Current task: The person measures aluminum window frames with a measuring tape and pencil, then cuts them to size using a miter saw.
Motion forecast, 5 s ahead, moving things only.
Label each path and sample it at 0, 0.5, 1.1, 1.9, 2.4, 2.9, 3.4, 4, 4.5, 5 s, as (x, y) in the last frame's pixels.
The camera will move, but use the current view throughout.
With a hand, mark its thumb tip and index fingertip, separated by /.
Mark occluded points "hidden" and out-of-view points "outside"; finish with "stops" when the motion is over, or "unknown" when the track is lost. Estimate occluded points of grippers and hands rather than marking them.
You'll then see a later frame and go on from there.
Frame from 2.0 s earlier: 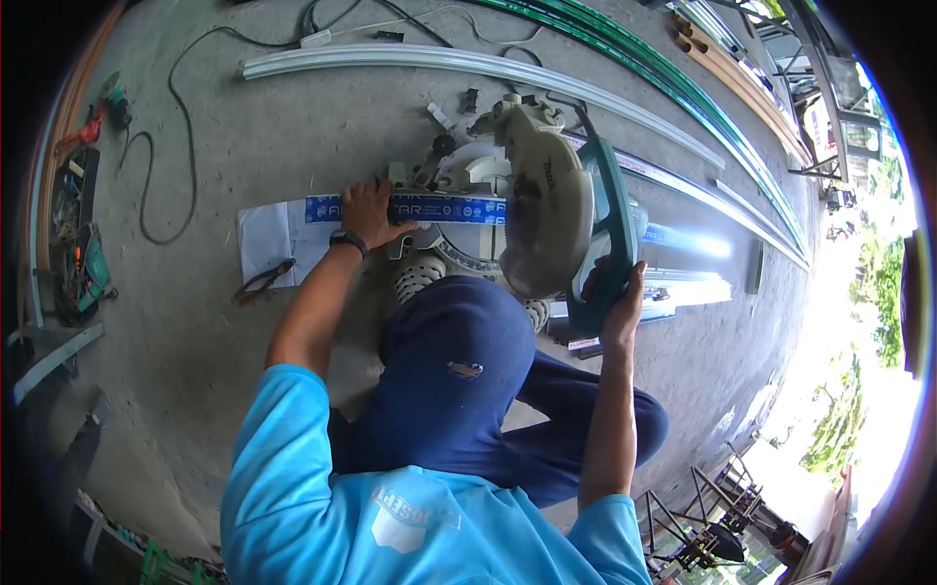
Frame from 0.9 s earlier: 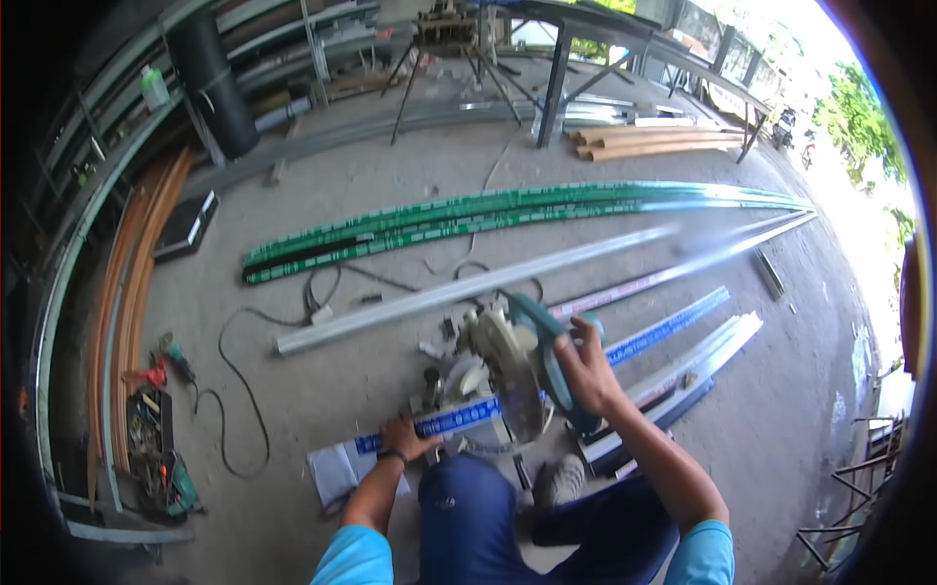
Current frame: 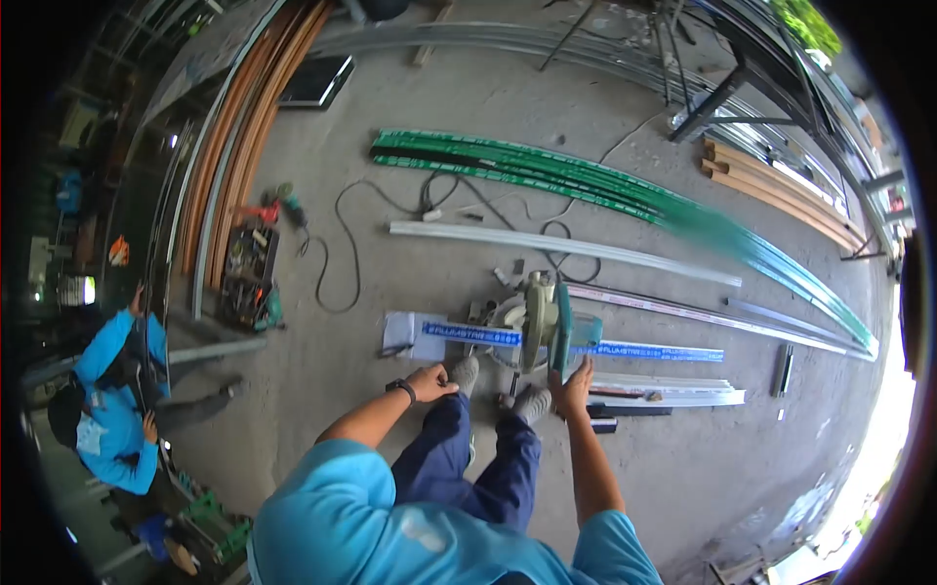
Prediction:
black marker pen: (448, 385) (328, 391) hidden hidden outside outside outside outside outside outside
left hand: (457, 388)/(442, 381) (333, 387)/(326, 393) (318, 281)/(315, 286) (296, 93)/(292, 98) outside outside outside outside outside outside
right hand: (555, 374)/(588, 355) (541, 416)/(563, 407) (472, 258)/(486, 266) outside outside unknown

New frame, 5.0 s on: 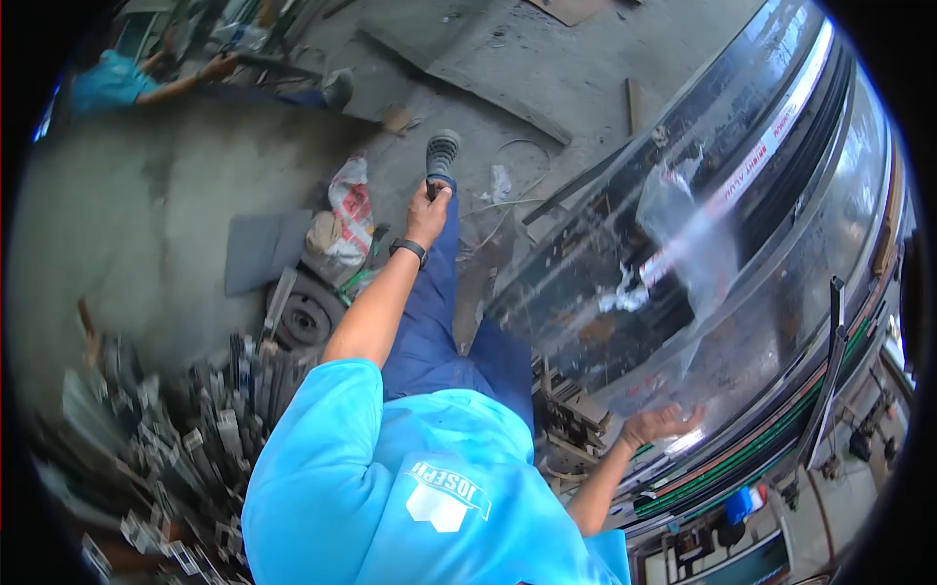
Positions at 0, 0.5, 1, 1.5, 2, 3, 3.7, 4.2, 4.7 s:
black marker pen: (432, 192) (495, 154) (514, 115) (537, 72) hidden hidden hidden hidden hidden
white power cord with plug: (520, 183) (520, 183) (547, 196) (546, 79) hidden hidden hidden hidden hidden
left hand: (446, 184)/(448, 194) (501, 156)/(496, 161) (533, 195)/(533, 197) (545, 79)/(548, 78) unknown
right hand: (676, 406)/(699, 406) (627, 121)/(673, 111) (631, 133)/(661, 116) (634, 138)/(659, 120) (635, 57)/(658, 63) unknown

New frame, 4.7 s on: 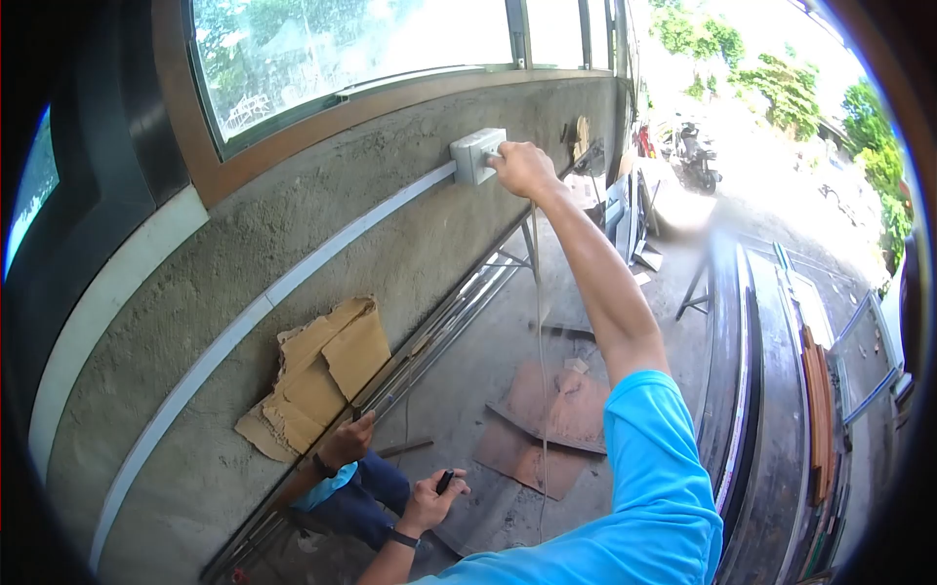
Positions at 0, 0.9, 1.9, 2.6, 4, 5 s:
black marker pen: (444, 483) outside hidden hidden hidden hidden
white power cord with plug: (537, 271) (546, 506) hidden hidden hidden hidden
left hand: (463, 482)/(463, 475) outside outside outside unknown
right hand: (490, 160)/(503, 160) outside outside unknown

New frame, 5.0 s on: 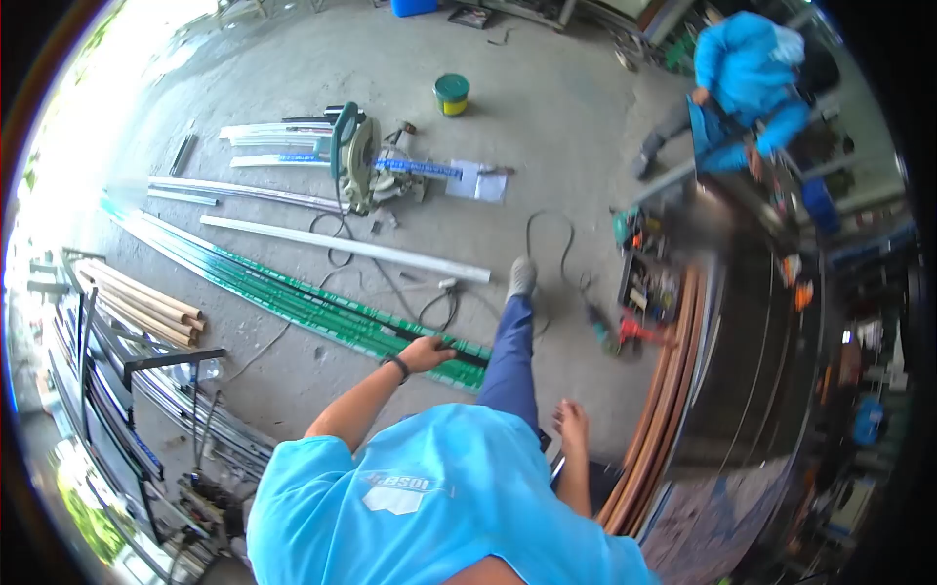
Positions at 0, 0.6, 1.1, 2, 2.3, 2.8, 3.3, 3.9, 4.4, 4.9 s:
long aluminum profile with blue film: (319, 159) (319, 159) (319, 159) (340, 166) (385, 185) (366, 191) stops
black marker pen: (444, 345) (435, 196) (408, 50) hidden hidden hidden hidden hidden hidden hidden
left hand: (452, 354)/(441, 352) (450, 193)/(435, 207) (415, 43)/(415, 56) (431, 147)/(432, 164) (432, 161)/(431, 176) (423, 164)/(425, 178) stops
right hand: (563, 402)/(560, 401) (590, 92)/(583, 96) (484, 3)/(488, 4) (320, 95)/(316, 103) (333, 114)/(321, 129) (345, 122)/(341, 127) (340, 120)/(342, 129) (345, 113)/(350, 123) (348, 110)/(355, 124) (351, 112)/(361, 120)

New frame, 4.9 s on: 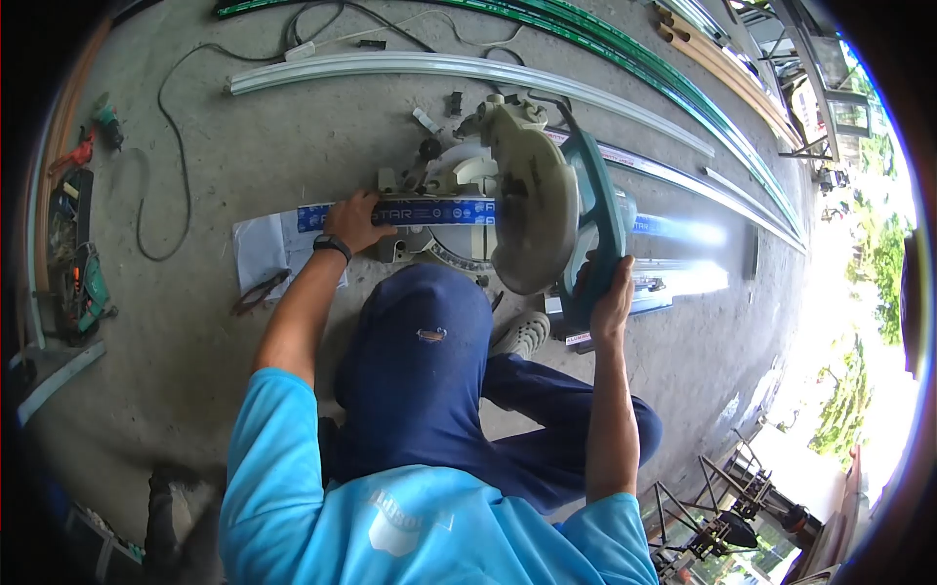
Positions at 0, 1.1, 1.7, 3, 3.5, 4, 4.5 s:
long aluminum profile with blue film: (483, 212) (482, 209) (481, 210) (481, 208) (481, 211) (474, 209) (610, 224)
right hand: (632, 259)/(588, 258) (612, 279)/(573, 269) (611, 280)/(573, 270) (608, 281)/(569, 272) (603, 285)/(565, 276) (595, 288)/(558, 279) (585, 290)/(554, 277)

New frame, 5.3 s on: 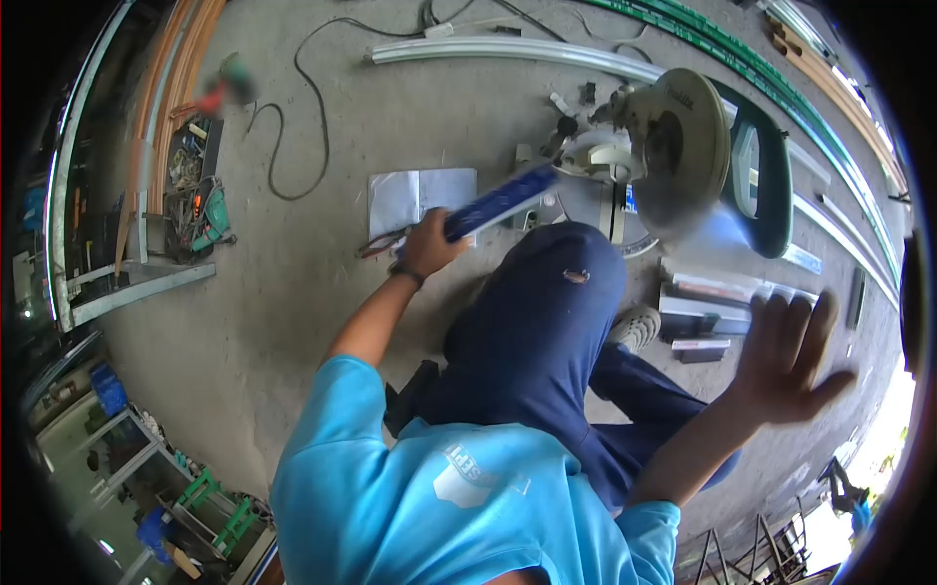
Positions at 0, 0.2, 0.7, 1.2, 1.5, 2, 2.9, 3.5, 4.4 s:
long aluminum profile with blue film: (725, 227) (725, 227) (725, 227) (725, 227) (711, 226) (606, 203) (604, 199) (608, 201) (590, 205)
short aluminum piece with blue film: (483, 212) (391, 241) (359, 252) stops
black marker pen: hidden (415, 228) (423, 224) (608, 193) (596, 193) (409, 195) (401, 188) (457, 181) (517, 172)
tape measure with yellow blade: hidden hidden (680, 252) (680, 252) hidden hidden (561, 200) (570, 210) (547, 213)
left hand: (468, 240)/(449, 216) (403, 270)/(380, 264) (442, 230)/(430, 230) (622, 207)/(612, 205) (612, 207)/(602, 210) (428, 193)/(421, 200) (420, 191)/(411, 195) (470, 210)/(478, 182) (533, 182)/(531, 185)
right hand: (849, 380)/(829, 279) (751, 553)/(653, 559) outside (758, 395)/(743, 364) (594, 326)/(603, 318) (592, 317)/(601, 304) (687, 241)/(677, 221) (670, 238)/(664, 215) (662, 232)/(658, 215)

